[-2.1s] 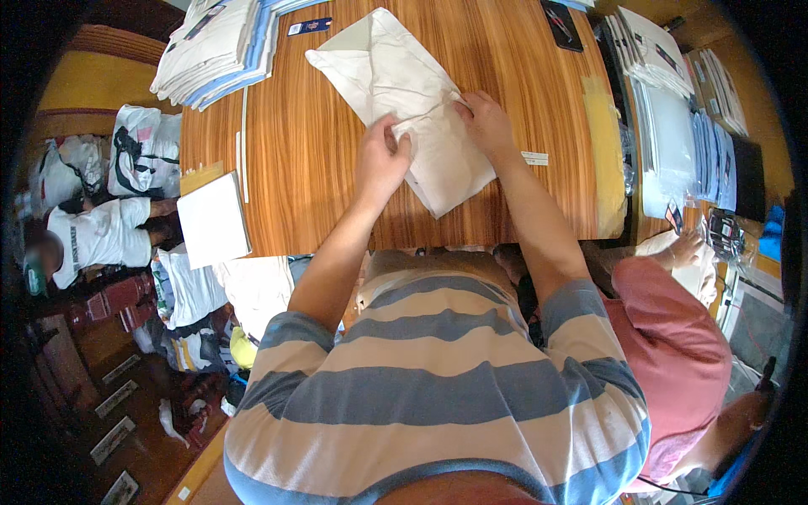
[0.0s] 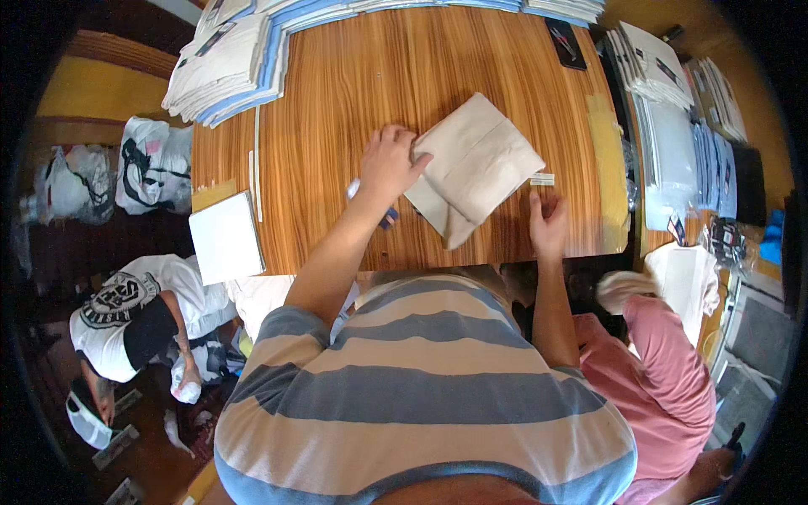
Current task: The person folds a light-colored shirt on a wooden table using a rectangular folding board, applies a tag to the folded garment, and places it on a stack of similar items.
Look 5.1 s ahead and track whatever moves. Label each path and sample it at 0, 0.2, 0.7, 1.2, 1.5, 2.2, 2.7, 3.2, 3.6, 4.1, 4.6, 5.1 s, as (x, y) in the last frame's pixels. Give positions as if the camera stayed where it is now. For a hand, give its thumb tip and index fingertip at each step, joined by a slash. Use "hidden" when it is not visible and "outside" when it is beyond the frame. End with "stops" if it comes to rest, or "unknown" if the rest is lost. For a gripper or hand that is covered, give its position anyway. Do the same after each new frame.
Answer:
cream shirt: (472, 167) (475, 165) (503, 150) (437, 128) (429, 173) (428, 185) (430, 193) (435, 199) (430, 192) stops
left hand: (436, 160)/(412, 137) (438, 176)/(416, 166) (474, 154)/(471, 142) (413, 162)/(422, 159) (393, 207)/(377, 205) (391, 231)/(386, 237) (393, 250)/(388, 252) (388, 267)/(383, 266) (420, 206)/(421, 179) (424, 208)/(429, 176) (391, 248)/(383, 246) (399, 234)/(403, 247)
right hand: (531, 184)/(543, 184) (512, 195)/(518, 206) (537, 141)/(544, 145) (493, 144)/(495, 137) (474, 200)/(485, 196) (474, 234)/(482, 235) (477, 251)/(483, 249) (482, 264)/(486, 258) (444, 207)/(444, 175) (441, 199)/(445, 167) (474, 239)/(483, 233) (473, 241)/(473, 248)

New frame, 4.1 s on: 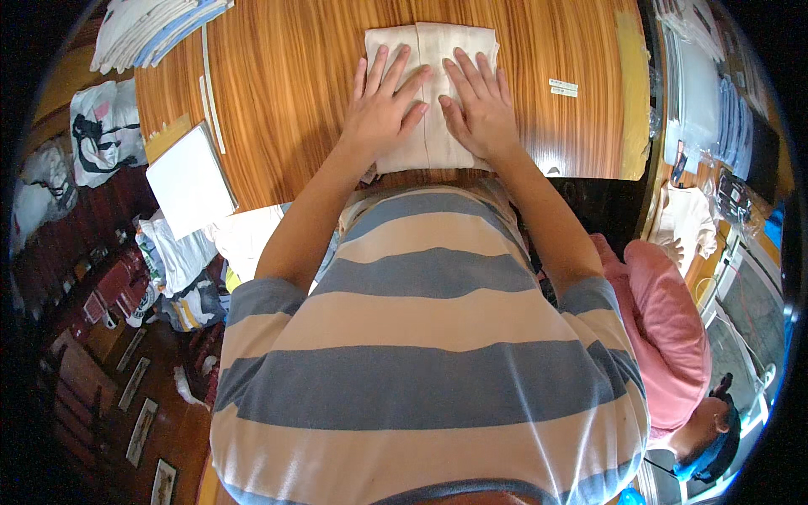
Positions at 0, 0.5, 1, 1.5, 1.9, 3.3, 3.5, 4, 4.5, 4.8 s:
cream shirt: (431, 98) (433, 97) (432, 94) (434, 97) (436, 103) (450, 155) (484, 161) (454, 125) (449, 120) (444, 122)
navy hang tag: hidden hidden hidden hidden hidden hidden (483, 248) (452, 121) (462, 128) (453, 133)
left hand: (426, 110)/(432, 72) (387, 158)/(376, 155) (396, 140)/(400, 155) (392, 160)/(389, 169) (389, 172)/(378, 174) (413, 202)/(422, 180) (432, 186)/(422, 175) (403, 127)/(397, 125) (418, 88)/(384, 82) (412, 88)/(380, 90)
right hand: (447, 98)/(452, 62) (484, 146)/(494, 140) (485, 148)/(483, 157) (493, 163)/(499, 160) (499, 172)/(505, 164) (494, 198)/(495, 184) (513, 145)/(522, 123) (449, 136)/(473, 107) (467, 152)/(490, 120) (459, 150)/(483, 125)

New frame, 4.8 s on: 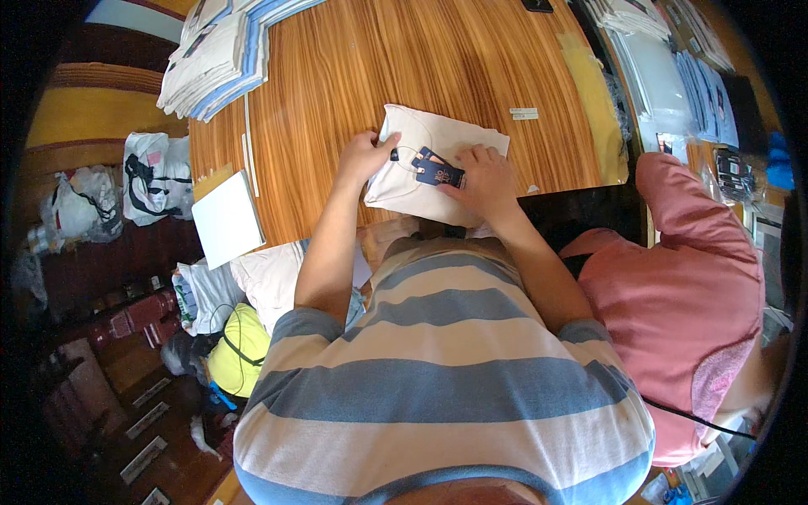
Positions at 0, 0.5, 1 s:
navy hang tag: (438, 170) (455, 178) (452, 185)
right hand: (446, 186)/(463, 161) (463, 181)/(486, 179) (487, 187)/(495, 194)

